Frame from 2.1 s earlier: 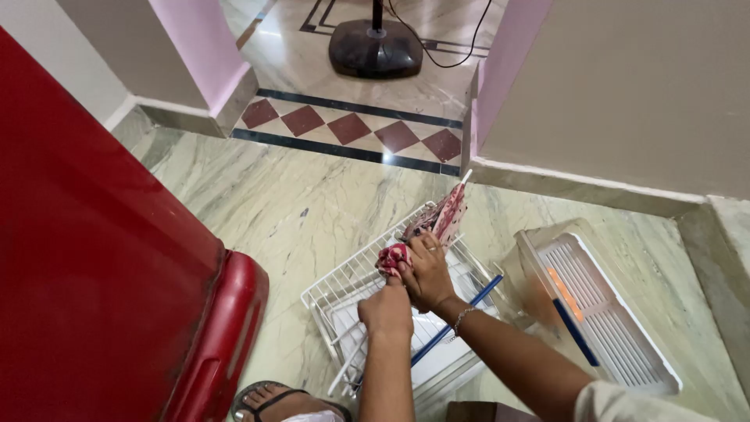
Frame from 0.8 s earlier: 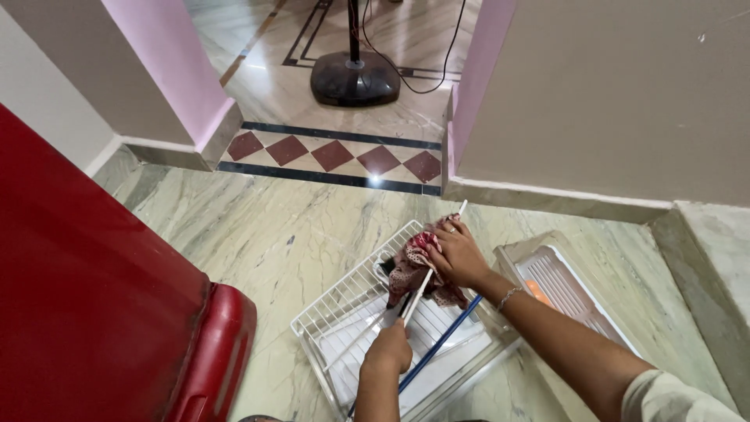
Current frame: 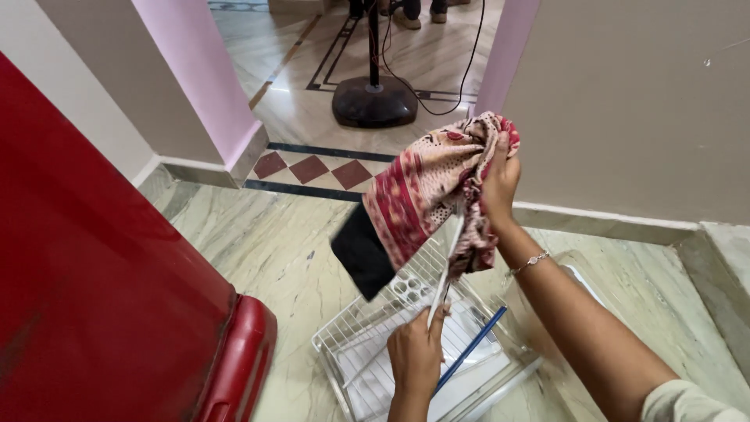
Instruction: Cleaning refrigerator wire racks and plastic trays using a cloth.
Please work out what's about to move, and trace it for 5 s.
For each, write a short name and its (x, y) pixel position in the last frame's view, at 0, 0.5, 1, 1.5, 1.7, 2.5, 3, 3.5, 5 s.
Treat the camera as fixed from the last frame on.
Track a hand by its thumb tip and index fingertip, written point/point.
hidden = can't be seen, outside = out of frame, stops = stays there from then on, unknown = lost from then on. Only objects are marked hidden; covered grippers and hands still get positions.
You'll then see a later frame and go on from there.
white wire rack with blue trim: (443, 287) (441, 283) (435, 290) (405, 312) (405, 315) (413, 306) (419, 300) (422, 297) (399, 291)
red patterned cloth: (428, 193) (419, 233) (387, 246) (400, 259) (403, 254) (441, 230) (442, 231) (471, 213) (420, 261)
left hand: (445, 304)/(446, 321) (433, 309)/(410, 293) (407, 300)/(390, 258) (370, 285)/(363, 257) (369, 286)/(361, 257) (378, 299)/(365, 273) (376, 305)/(365, 278) (382, 303)/(374, 273) (371, 285)/(372, 257)
right hand: (499, 143)/(483, 148) (451, 164)/(417, 184) (435, 195)/(409, 202) (397, 296)/(407, 255) (397, 273)/(396, 248) (473, 206)/(476, 194) (451, 226)/(439, 204) (493, 177)/(493, 183) (412, 236)/(408, 222)

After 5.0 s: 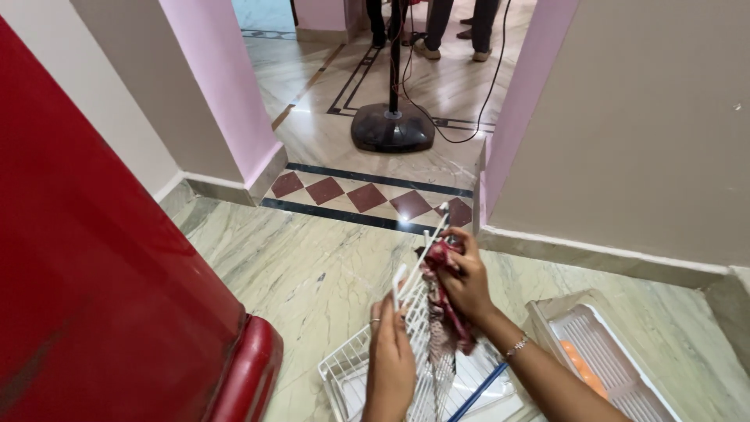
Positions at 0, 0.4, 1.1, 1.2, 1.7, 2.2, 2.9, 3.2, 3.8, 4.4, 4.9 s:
red patterned cloth: (445, 291) (448, 315) (433, 279) (417, 296) (422, 301) (437, 339) (435, 304) (425, 372) (456, 297) (428, 381) (420, 334)
left hand: (396, 314)/(397, 285) (404, 325)/(388, 295) (397, 326)/(392, 280) (394, 310)/(387, 278) (390, 306)/(391, 278) (402, 300)/(415, 283) (400, 297)/(407, 277) (396, 301)/(405, 284) (407, 312)/(418, 315) (390, 304)/(407, 311) (384, 305)/(397, 303)
right hand: (438, 264)/(434, 249) (450, 284)/(443, 272) (434, 271)/(434, 246) (418, 306)/(419, 289) (422, 306)/(420, 278) (430, 312)/(435, 291) (428, 290)/(435, 273) (408, 386)/(418, 355) (445, 265)/(449, 255) (413, 401)/(416, 368) (431, 340)/(425, 320)

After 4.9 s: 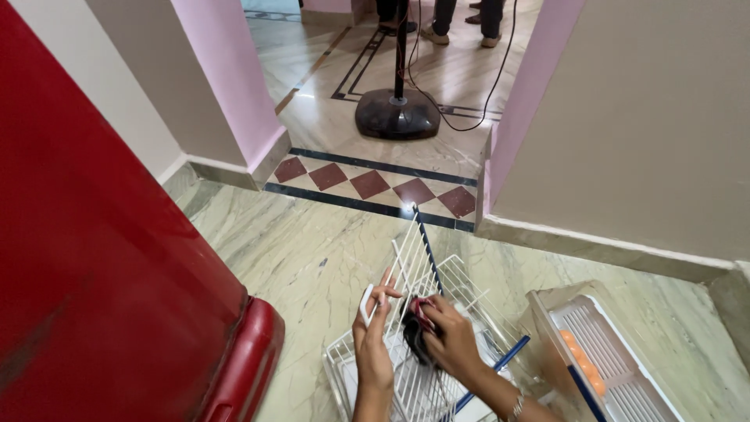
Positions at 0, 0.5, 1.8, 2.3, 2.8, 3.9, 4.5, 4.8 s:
white wire rack with blue trim: (414, 322) (415, 327) (422, 346) (413, 336) (413, 340) (408, 345) (416, 349) (404, 352)
red patterned cloth: (420, 328) (429, 369) (441, 319) (424, 395) (427, 372) (442, 373) (443, 316) (425, 361)
left hand: (383, 299)/(396, 297) (374, 297)/(392, 297) (372, 304)/(391, 316) (354, 303)/(372, 306) (359, 304)/(376, 312) (360, 305)/(372, 315) (365, 310)/(376, 323) (352, 307)/(365, 322)
right hand: (430, 334)/(424, 314) (415, 362)/(421, 337) (434, 290)/(422, 273) (415, 414)/(414, 400) (415, 354)/(416, 340) (437, 332)/(441, 324) (434, 300)/(435, 279) (417, 353)/(422, 332)

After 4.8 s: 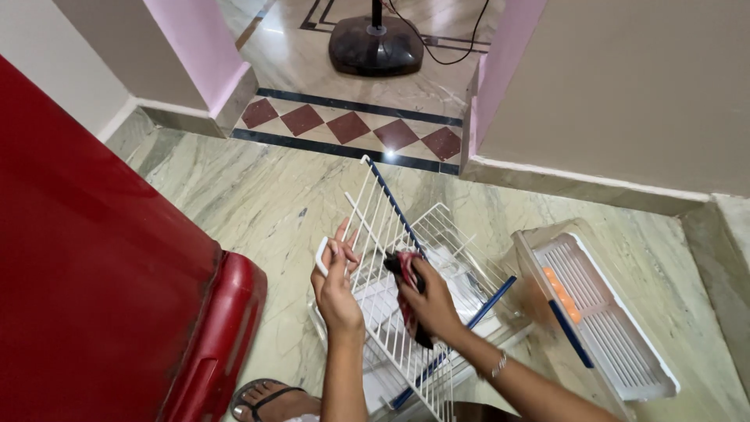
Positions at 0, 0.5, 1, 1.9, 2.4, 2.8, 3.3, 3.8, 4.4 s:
white wire rack with blue trim: (390, 287) (387, 280) (394, 280) (396, 287) (404, 291) (399, 282) (395, 284) (381, 276) (384, 280)
red patterned cloth: (410, 293) (408, 346) (412, 346) (428, 306) (435, 271) (421, 355) (422, 311) (417, 319) (430, 264)
left hand: (334, 245)/(348, 260) (327, 241)/(342, 254) (336, 240)/(352, 254) (343, 241)/(360, 260) (356, 247)/(369, 237) (347, 241)/(365, 259) (339, 241)/(360, 261) (333, 235)/(348, 259) (347, 239)/(362, 224)
right hand: (402, 286)/(408, 266) (404, 353)/(399, 336) (404, 339)/(405, 327) (415, 284)/(414, 266) (419, 248)/(416, 231) (422, 351)/(415, 334) (419, 304)/(414, 285) (411, 296)/(411, 283) (418, 234)/(414, 222)

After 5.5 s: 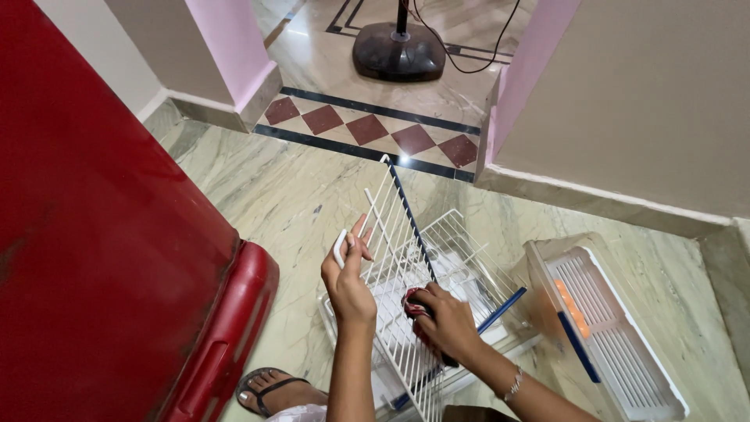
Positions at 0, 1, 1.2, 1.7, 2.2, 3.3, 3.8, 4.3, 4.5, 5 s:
white wire rack with blue trim: (398, 287) (405, 288) (398, 290) (382, 271) (380, 278) (375, 280) (375, 283) stops
red patterned cloth: (424, 322) (449, 297) (434, 299) (404, 381) (409, 338) (404, 397) (420, 316) (420, 321) (421, 335) (424, 311)
left hand: (350, 236)/(369, 230) (369, 238)/(390, 233) (357, 237)/(374, 225) (334, 230)/(343, 256) (330, 220)/(343, 262) (320, 222)/(346, 261) (323, 226)/(349, 264) (317, 223)/(345, 263) (322, 223)/(350, 263) (327, 220)/(368, 221)
right hand: (418, 315)/(416, 297) (441, 263)/(440, 246) (431, 289)/(431, 269) (406, 384)/(407, 363) (410, 327)/(413, 302) (399, 388)/(394, 367) (416, 283)/(415, 270) (413, 308)/(410, 290) (415, 310)/(413, 289) (425, 292)/(425, 279)

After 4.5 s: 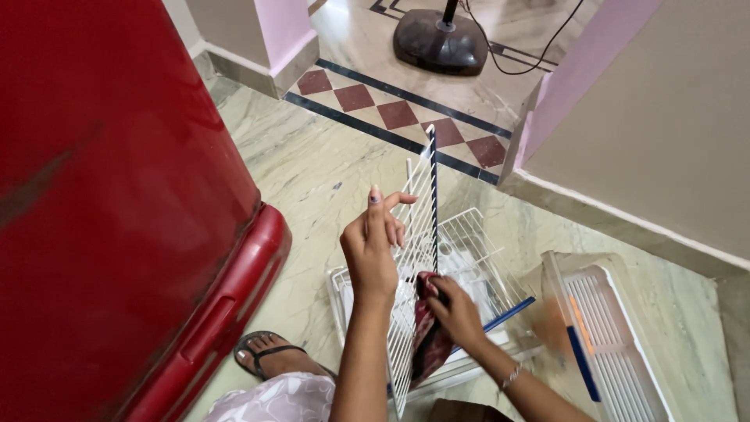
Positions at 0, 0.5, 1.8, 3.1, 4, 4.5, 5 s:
white wire rack with blue trim: (412, 264) (406, 266) (398, 255) (415, 253) stops
red patterned cloth: (430, 326) (435, 303) (417, 332) (443, 298) (429, 354) (414, 395) (431, 342)
left hand: (371, 194)/(389, 239) (375, 191)/(413, 201) (347, 191)/(367, 232) (349, 195)/(371, 241) (345, 194)/(366, 239) (343, 192)/(366, 237) (349, 195)/(369, 242)
right hand: (429, 301)/(430, 281) (439, 285)/(441, 273) (406, 314)/(409, 298) (430, 265)/(428, 250) (413, 327)/(415, 309) (409, 381)/(413, 365) (425, 297)/(426, 281)

